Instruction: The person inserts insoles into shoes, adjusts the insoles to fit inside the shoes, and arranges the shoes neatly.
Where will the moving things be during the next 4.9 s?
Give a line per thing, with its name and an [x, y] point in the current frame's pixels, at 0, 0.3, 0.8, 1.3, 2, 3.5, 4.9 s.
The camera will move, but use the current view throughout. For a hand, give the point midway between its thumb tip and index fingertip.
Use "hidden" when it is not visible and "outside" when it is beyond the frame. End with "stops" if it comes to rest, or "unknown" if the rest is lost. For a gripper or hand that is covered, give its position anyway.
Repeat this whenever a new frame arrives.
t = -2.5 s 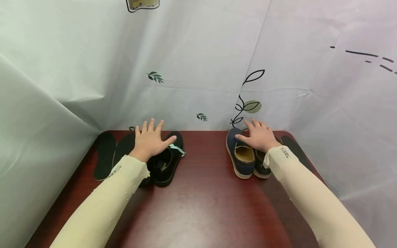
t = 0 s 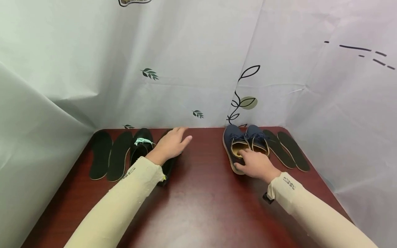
navy blue lace-up shoe: [236, 149] [236, 149] [236, 149] [232, 150] [219, 149] [203, 176] [203, 178]
left hand: [187, 133] [193, 135] [202, 142] [200, 146] [201, 145] [190, 175] [199, 167]
right hand: [236, 162] [236, 167] [235, 169] [233, 172] [224, 177] [201, 210] [199, 208]

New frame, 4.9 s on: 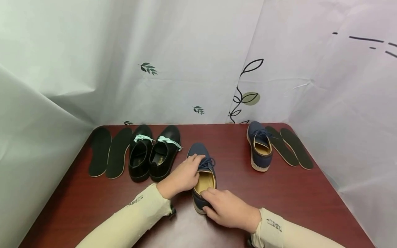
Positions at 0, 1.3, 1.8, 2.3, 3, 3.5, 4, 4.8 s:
right hand: [199, 207] [198, 205] [210, 187] [235, 161] [276, 139] [295, 148] [296, 152] [291, 149]

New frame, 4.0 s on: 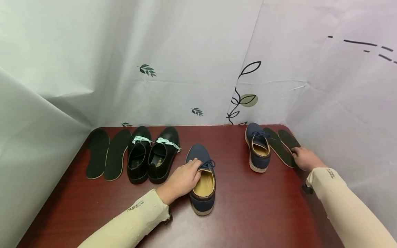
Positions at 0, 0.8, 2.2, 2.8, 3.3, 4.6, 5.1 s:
dark insole: [292, 145] [292, 146] [293, 149] [295, 147] [295, 146] [246, 172] [240, 187]
right hand: [293, 153] [289, 150] [294, 155] [299, 154] [297, 148] [247, 173] [243, 191]

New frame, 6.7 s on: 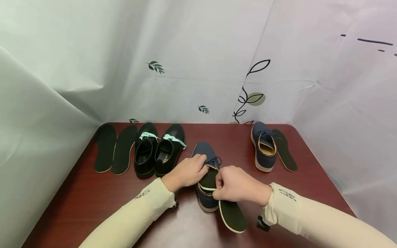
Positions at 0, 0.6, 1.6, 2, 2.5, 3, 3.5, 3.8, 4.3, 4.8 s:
dark insole: [222, 197] [219, 194] [216, 194] [212, 190] [210, 184] stops
right hand: [219, 196] [213, 190] [213, 187] [208, 191] [210, 198] [212, 189] [207, 183] [203, 191] [206, 191] [208, 199]

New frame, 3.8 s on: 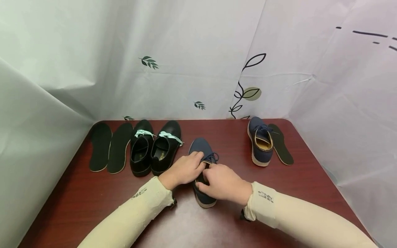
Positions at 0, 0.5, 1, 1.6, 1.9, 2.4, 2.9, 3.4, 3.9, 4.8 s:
right hand: [201, 188] [204, 188] [206, 196] [203, 201] [201, 200] [200, 197] [201, 196] [202, 200] [202, 205] [203, 206]

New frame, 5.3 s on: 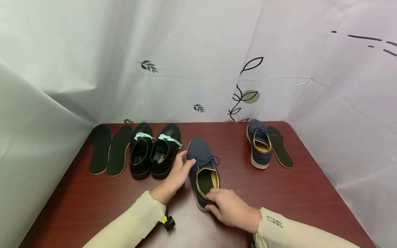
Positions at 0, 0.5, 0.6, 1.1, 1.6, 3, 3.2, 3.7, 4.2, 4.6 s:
navy blue lace-up shoe: [203, 173] [206, 165] [208, 161] [223, 146] [231, 139] [238, 142] stops
dark insole: [206, 181] [211, 175] [212, 172] [226, 157] [235, 150] [240, 144] stops
left hand: [188, 156] [185, 151] [188, 150] [205, 135] [215, 141] [229, 157] [229, 160] [220, 162] [206, 162] [196, 164]
right hand: [204, 212] [211, 201] [213, 198] [225, 181] [233, 172] [238, 160] [238, 159] [241, 157] [256, 157] [257, 162]

